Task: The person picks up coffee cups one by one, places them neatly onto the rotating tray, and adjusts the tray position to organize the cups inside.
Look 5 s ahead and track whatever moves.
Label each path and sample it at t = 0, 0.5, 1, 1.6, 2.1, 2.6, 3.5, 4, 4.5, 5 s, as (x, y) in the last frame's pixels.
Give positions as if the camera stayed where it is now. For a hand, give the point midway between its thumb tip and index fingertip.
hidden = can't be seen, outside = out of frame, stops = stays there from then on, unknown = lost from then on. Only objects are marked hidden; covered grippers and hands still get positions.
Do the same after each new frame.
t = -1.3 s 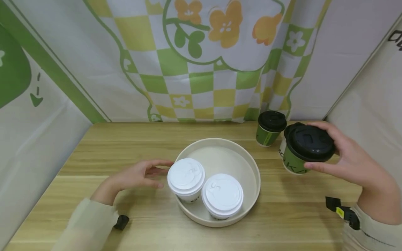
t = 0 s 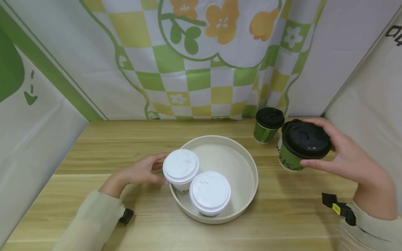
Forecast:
white cup with white lid: (182, 170) (181, 168) (181, 165) (181, 164) (181, 164) (181, 162) (184, 155) stops
white cup with white lid: (210, 194) (207, 193) (204, 193) (203, 192) (203, 192) (199, 192) (193, 188) (191, 186) stops
large green cup with black lid: (302, 146) (299, 147) (295, 148) (292, 149) (291, 149) (291, 150) (287, 151) (278, 155) (263, 155) (250, 163)
left hand: (169, 167) (171, 165) (171, 163) (161, 166) (161, 177) (162, 174) (166, 167) (168, 165) stops
right hand: (293, 142) (291, 144) (286, 144) (284, 146) (283, 146) (282, 146) (278, 147) (269, 151) (255, 152) (243, 159)

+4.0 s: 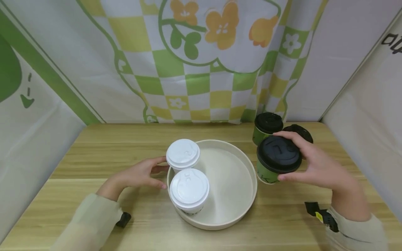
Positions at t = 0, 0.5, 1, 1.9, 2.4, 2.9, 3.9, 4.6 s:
large green cup with black lid: (277, 160) (263, 160) (250, 168) (235, 184) (231, 190) (230, 194) stops
right hand: (268, 156) (255, 157) (242, 164) (228, 181) (224, 189) (222, 194) (230, 184) (239, 166)

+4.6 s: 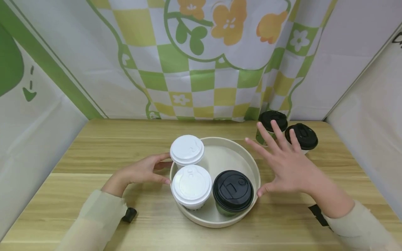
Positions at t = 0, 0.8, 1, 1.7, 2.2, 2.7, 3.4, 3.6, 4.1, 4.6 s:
white cup with black lid: (298, 142) (298, 142) (298, 142) (298, 142) (298, 142) (295, 143) (299, 144) (300, 144) (305, 146) (306, 148)
right hand: (244, 165) (268, 140) (275, 135) (284, 132) (285, 134) (283, 135) (287, 136) (289, 136) (291, 138) (291, 140)

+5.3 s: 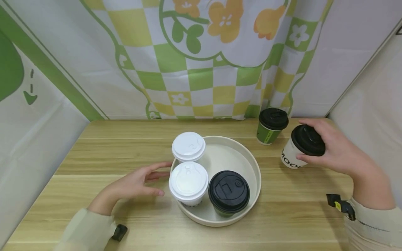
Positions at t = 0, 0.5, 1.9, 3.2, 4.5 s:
white cup with white lid: (189, 150) (192, 148) (197, 145) (202, 142) (208, 141)
white cup with white lid: (189, 183) (186, 180) (184, 174) (183, 167) (184, 160)
large green cup with black lid: (229, 193) (223, 195) (216, 195) (208, 193) (201, 191)
white cup with black lid: (302, 146) (300, 147) (303, 150) (298, 150) (292, 147)
left hand: (164, 176) (167, 171) (166, 167) (166, 175) (169, 169)
right hand: (291, 140) (289, 140) (290, 143) (286, 143) (280, 142)

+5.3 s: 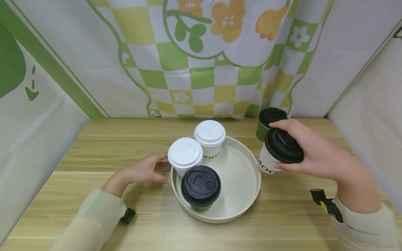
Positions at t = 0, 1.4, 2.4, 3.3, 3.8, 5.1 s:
white cup with black lid: (279, 151) (245, 175) (237, 188) stops
right hand: (265, 146) (231, 172) (223, 185) (223, 191) (227, 188) (255, 135)

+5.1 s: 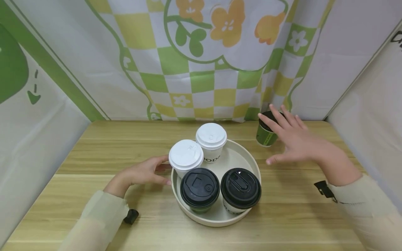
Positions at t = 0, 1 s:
right hand: (255, 138) (259, 122)

